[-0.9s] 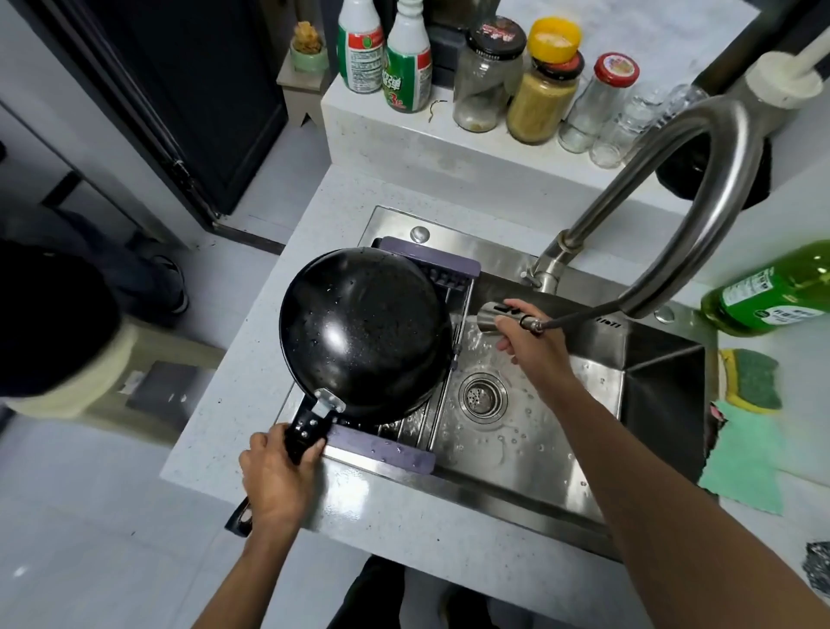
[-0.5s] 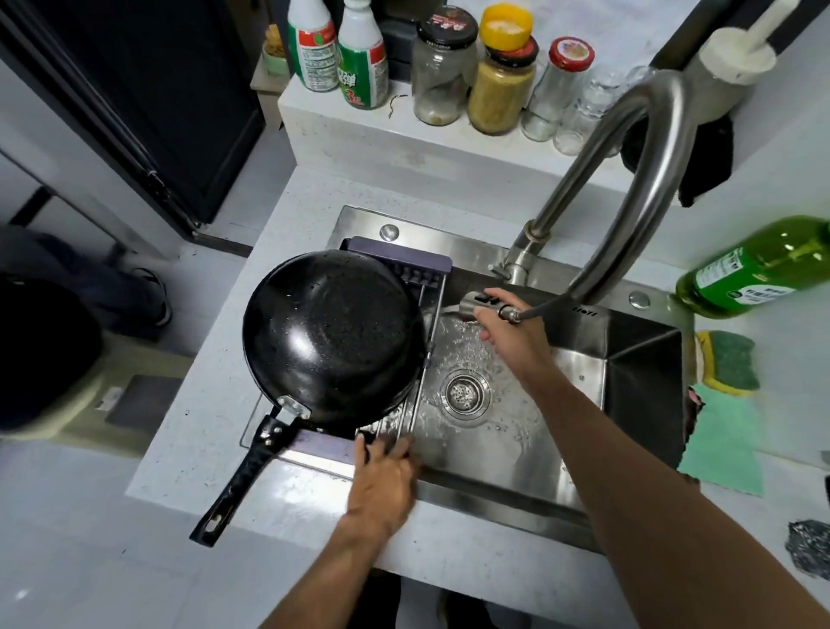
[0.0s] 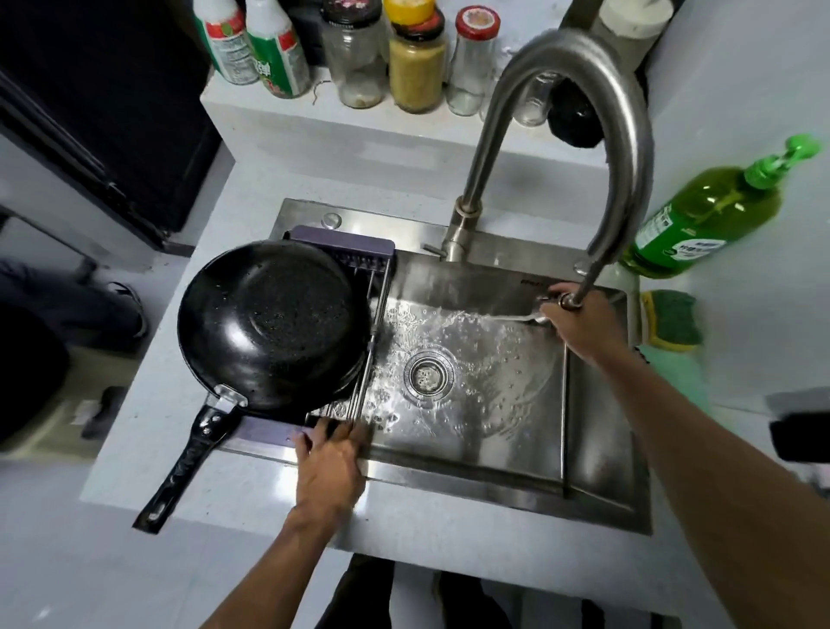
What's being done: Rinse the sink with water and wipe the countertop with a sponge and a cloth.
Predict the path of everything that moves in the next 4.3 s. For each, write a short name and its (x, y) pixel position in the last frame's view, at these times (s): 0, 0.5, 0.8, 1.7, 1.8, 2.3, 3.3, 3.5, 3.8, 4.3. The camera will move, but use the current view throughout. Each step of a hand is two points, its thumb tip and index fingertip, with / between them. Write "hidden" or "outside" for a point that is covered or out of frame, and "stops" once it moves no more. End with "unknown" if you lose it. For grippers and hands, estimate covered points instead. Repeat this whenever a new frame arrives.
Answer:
steel pull-out faucet spray head: (555, 306) (600, 360) (536, 373) (456, 354) (427, 352) (345, 277) (482, 372) (504, 308) (481, 298) (480, 303)
left hand: (352, 458)/(363, 440) (399, 465)/(359, 439) (385, 464)/(358, 428) (357, 485)/(347, 439) (355, 495)/(347, 451) (360, 470)/(348, 417) (367, 485)/(352, 430) (369, 479)/(358, 428) (392, 394)/(387, 390) (429, 250)/(435, 249)
right hand: (537, 307)/(542, 303) (576, 358)/(588, 372) (532, 369)/(540, 378) (431, 362)/(431, 362) (419, 360)/(421, 352) (339, 282)/(341, 264) (471, 362)/(484, 373) (487, 289)/(505, 316) (473, 278)/(487, 292) (546, 354)/(515, 371)

